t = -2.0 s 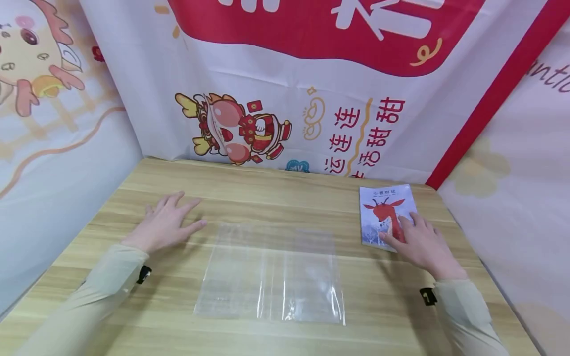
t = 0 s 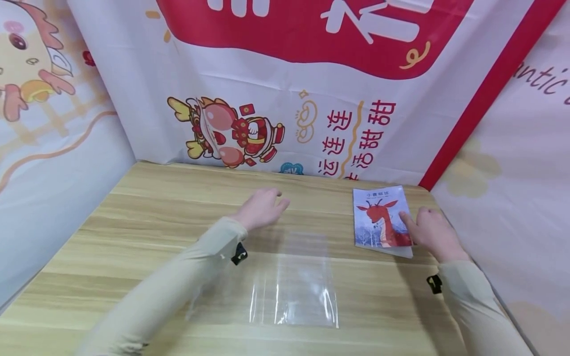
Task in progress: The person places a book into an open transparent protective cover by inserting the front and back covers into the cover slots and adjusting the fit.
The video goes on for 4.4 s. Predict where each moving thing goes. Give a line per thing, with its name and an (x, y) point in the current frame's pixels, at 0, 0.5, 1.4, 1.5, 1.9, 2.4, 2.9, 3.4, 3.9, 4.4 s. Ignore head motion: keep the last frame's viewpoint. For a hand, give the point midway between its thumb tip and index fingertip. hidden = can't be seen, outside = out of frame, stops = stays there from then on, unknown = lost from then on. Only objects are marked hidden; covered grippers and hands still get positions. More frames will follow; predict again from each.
left hand: (282, 196) (311, 203) (338, 222) (341, 222) (340, 221) (338, 216) (339, 215) (346, 219) (350, 218) (351, 217)
right hand: (404, 221) (402, 225) (399, 231) stops

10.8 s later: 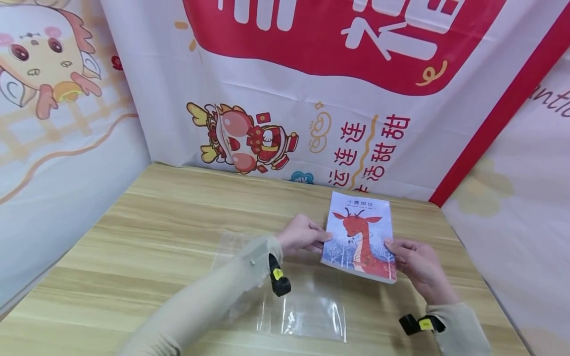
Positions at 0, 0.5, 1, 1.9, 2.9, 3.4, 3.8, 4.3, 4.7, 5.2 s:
book with red deer cover: (360, 235) (346, 236) (336, 242) (321, 259) (307, 280) (308, 274) stops
left hand: (327, 236) (313, 240) (303, 247) (286, 266) (272, 290) (273, 278) stops
right hand: (380, 240) (366, 240) (355, 245) (342, 261) (327, 283) (328, 277) stops

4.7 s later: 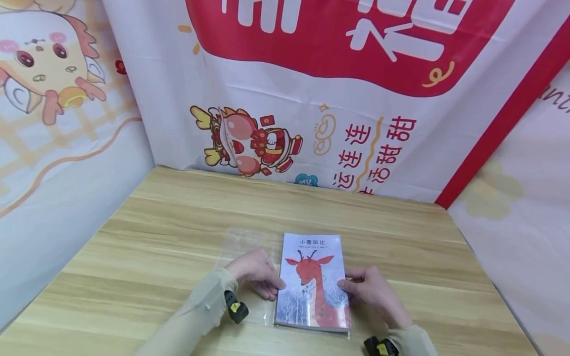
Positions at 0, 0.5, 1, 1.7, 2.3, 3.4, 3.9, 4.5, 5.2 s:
right hand: (333, 281) (334, 280) (335, 280) (335, 280) (334, 282) (340, 265) (333, 265) (328, 265) (313, 259)

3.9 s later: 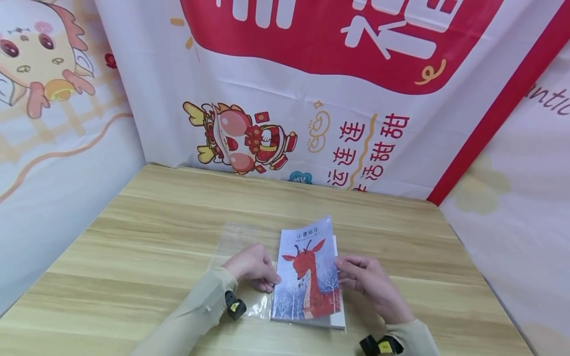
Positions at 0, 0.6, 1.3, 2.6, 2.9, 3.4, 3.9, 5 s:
transparent plastic book cover: (265, 299) (265, 299) (265, 299) (265, 299) (265, 299) (265, 299) (258, 282) hidden
left hand: (272, 283) (272, 283) (273, 283) (248, 246) (239, 249) (243, 255) (244, 262) unknown
right hand: (328, 261) (324, 261) (308, 255) (294, 252) (293, 252) (291, 251) (290, 251) (284, 254)

